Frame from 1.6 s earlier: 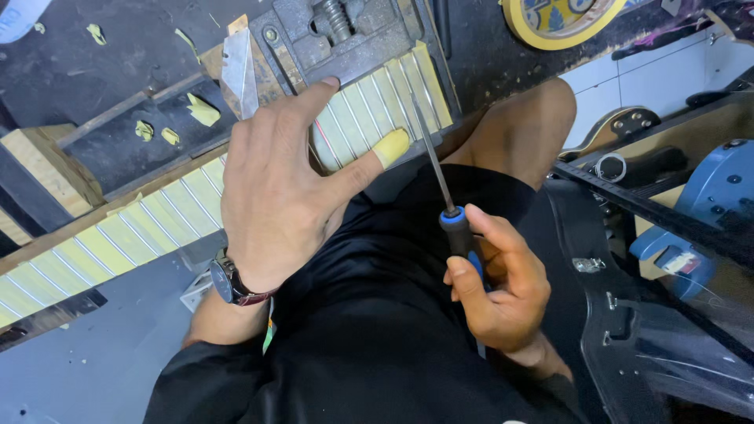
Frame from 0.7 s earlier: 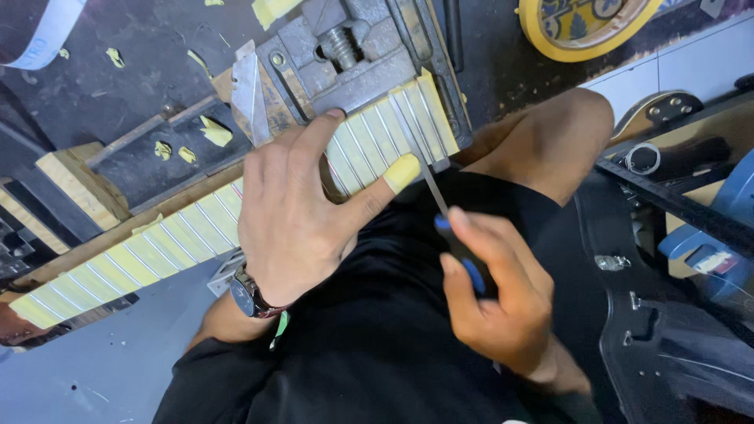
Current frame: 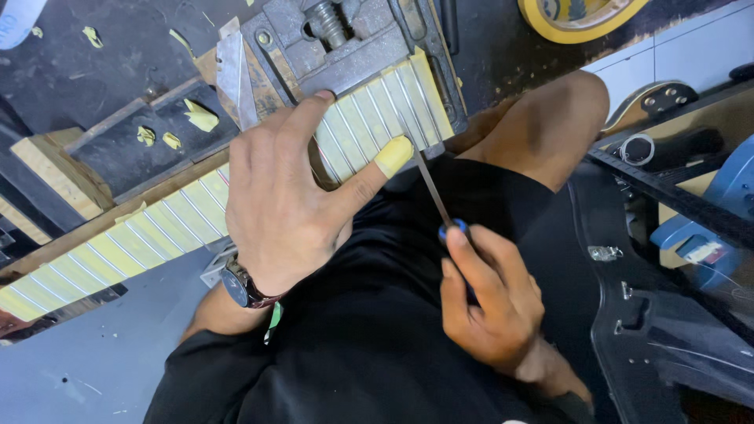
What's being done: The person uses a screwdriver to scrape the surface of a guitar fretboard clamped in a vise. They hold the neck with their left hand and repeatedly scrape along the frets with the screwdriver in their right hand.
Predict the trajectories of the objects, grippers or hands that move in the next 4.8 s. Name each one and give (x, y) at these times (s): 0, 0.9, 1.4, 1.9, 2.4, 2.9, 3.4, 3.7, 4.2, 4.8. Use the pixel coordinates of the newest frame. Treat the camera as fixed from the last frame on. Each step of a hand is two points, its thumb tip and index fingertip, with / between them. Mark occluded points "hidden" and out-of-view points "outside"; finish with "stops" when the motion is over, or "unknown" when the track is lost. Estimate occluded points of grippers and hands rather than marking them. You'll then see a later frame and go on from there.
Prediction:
screwdriver-like file with black and blue handle: (443, 212) (446, 211) (451, 221) (452, 224) (474, 188) (448, 225) (448, 216) stops
left hand: (388, 168)/(326, 103) (392, 165)/(326, 94) (386, 171)/(322, 92) (389, 170)/(325, 90) (376, 160)/(389, 153) (392, 170)/(326, 88) (391, 169)/(329, 92) (383, 161)/(329, 95) (368, 146)/(379, 113) (382, 166)/(328, 94)
right hand: (450, 255)/(452, 235) (452, 257)/(460, 226) (460, 272)/(470, 241) (459, 270)/(469, 244) (477, 259)/(499, 211) (458, 281)/(471, 250) (461, 275)/(469, 238) (458, 273)/(466, 234) (462, 272)/(469, 232) (458, 263)/(463, 236)

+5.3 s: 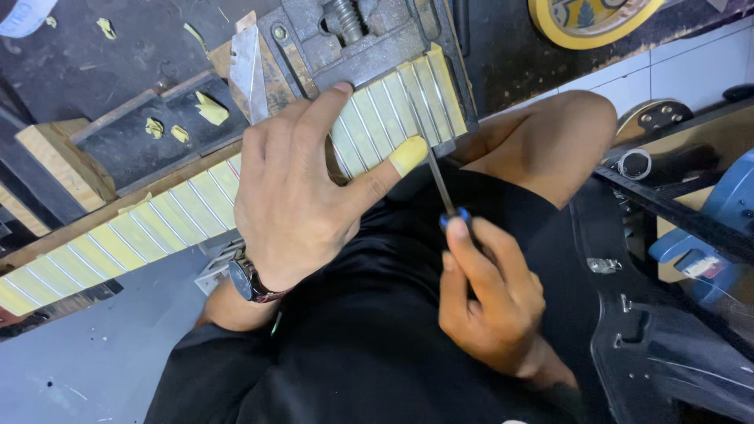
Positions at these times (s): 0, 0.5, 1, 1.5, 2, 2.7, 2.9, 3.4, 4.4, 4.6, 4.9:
screwdriver-like file with black and blue handle: (447, 200) (446, 203) (441, 186) (442, 190) (435, 167) (458, 217) (432, 153) (434, 159) (448, 220) (455, 228) (427, 151)
left hand: (400, 165)/(345, 95) (401, 169)/(340, 92) (395, 164)/(337, 90) (396, 162)/(338, 93) (398, 155)/(342, 93) (398, 162)/(346, 94) (389, 162)/(395, 136) (403, 164)/(345, 88) (392, 163)/(356, 113) (402, 170)/(346, 89) (392, 149)/(384, 122)
right hand: (453, 247)/(453, 226) (453, 258)/(470, 225) (452, 240)/(457, 203) (452, 243)/(461, 206) (449, 226)/(457, 178) (469, 276)/(483, 235) (447, 215)/(456, 155) (445, 219)/(455, 165) (457, 271)/(458, 237) (456, 279)/(460, 249) (437, 203)/(427, 164)

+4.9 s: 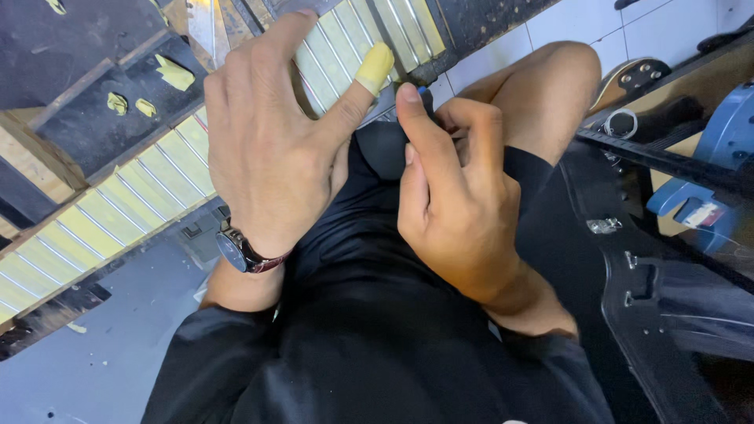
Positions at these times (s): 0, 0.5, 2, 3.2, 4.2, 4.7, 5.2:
screwdriver-like file with black and blue handle: (405, 82) (409, 81) (426, 122) (443, 153) (431, 121) (441, 152) (445, 151)
left hand: (367, 79)/(354, 46) (354, 74)/(365, 72) (372, 92)/(313, 29) (383, 89)/(316, 27) stops
right hand: (424, 142)/(407, 95) (431, 143)/(420, 97) (449, 184)/(420, 144) (455, 205)/(460, 174) (450, 179)/(446, 136) (470, 197)/(444, 178) (457, 200)/(459, 171)

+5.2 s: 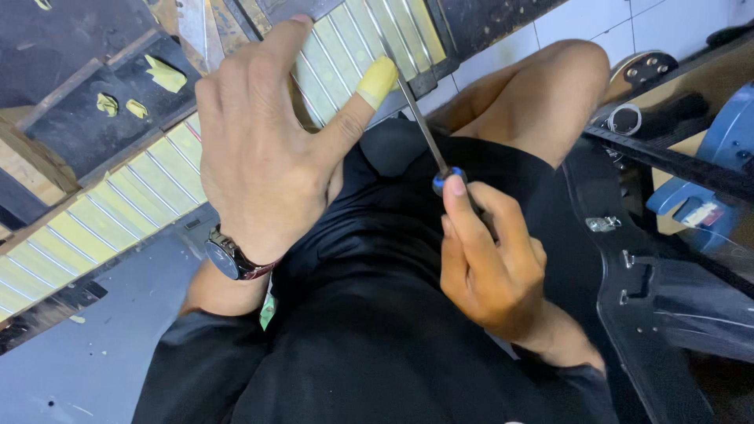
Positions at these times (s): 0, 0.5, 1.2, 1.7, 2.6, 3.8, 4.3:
screwdriver-like file with black and blue handle: (439, 161) (437, 154) (438, 160) (411, 105) (437, 157) (441, 162) (455, 121)
left hand: (375, 96)/(308, 32) (375, 100)/(303, 37) (363, 95)/(307, 29) (363, 90)/(304, 18) (364, 86)/(309, 28) (366, 86)/(314, 29) (351, 93)/(309, 36)
right hand: (450, 211)/(453, 183) (453, 205)/(456, 171) (453, 211)/(450, 176) (430, 163)/(423, 120) (450, 208)/(450, 175) (457, 213)/(457, 180) (476, 182)/(485, 129)

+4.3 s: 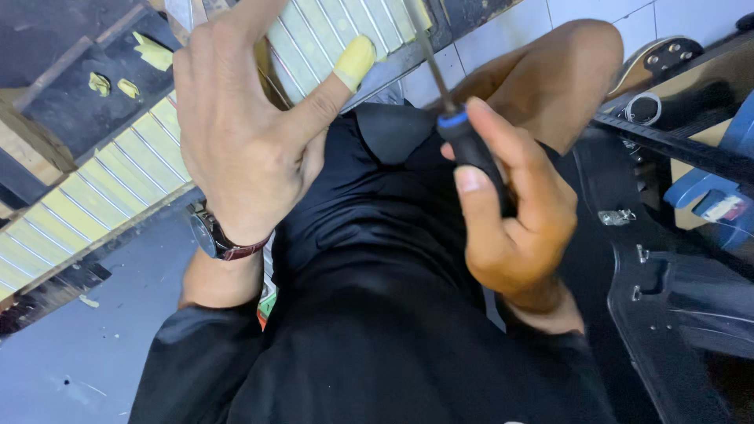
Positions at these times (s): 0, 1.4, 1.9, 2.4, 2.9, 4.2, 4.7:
screwdriver-like file with black and blue handle: (447, 99) (440, 156) (435, 147) (446, 157) (440, 143) (466, 95) (439, 154)
left hand: (337, 70)/(292, 9) (360, 66)/(297, 4) (363, 70)/outside (365, 80)/(291, 0) (358, 68)/(292, 2) (333, 69)/(346, 49) (368, 78)/(295, 4)
right hand: (468, 163)/(477, 108) (458, 206)/(462, 175) (451, 199)/(457, 162) (467, 204)/(465, 170) (464, 194)/(462, 153) (492, 163)/(498, 108) (468, 211)/(465, 162)

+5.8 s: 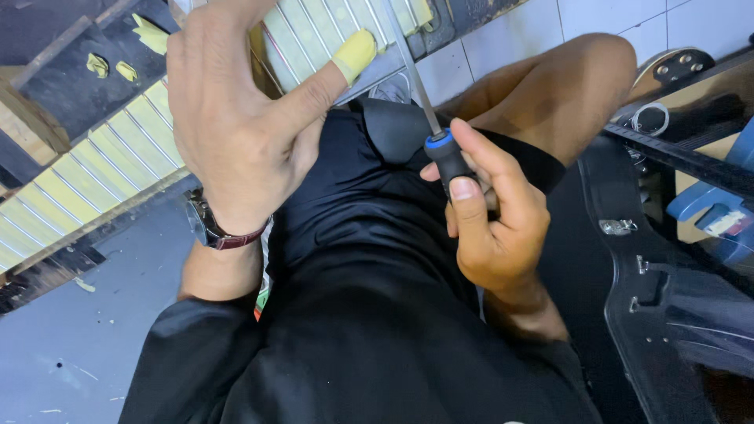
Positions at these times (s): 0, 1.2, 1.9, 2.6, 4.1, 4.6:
screwdriver-like file with black and blue handle: (432, 120) (425, 110) (417, 93) (422, 139) (401, 75) (429, 138)
left hand: (336, 59)/(344, 62) (340, 53)/(359, 44) (361, 71)/outside (339, 40)/(353, 47) (343, 50)/(302, 0) (317, 48)/(337, 58)
right hand: (463, 177)/(462, 126) (460, 166)/(453, 113) (441, 149)/(445, 94) (438, 197)/(442, 162) (418, 138)/(408, 86) (442, 194)/(445, 160)

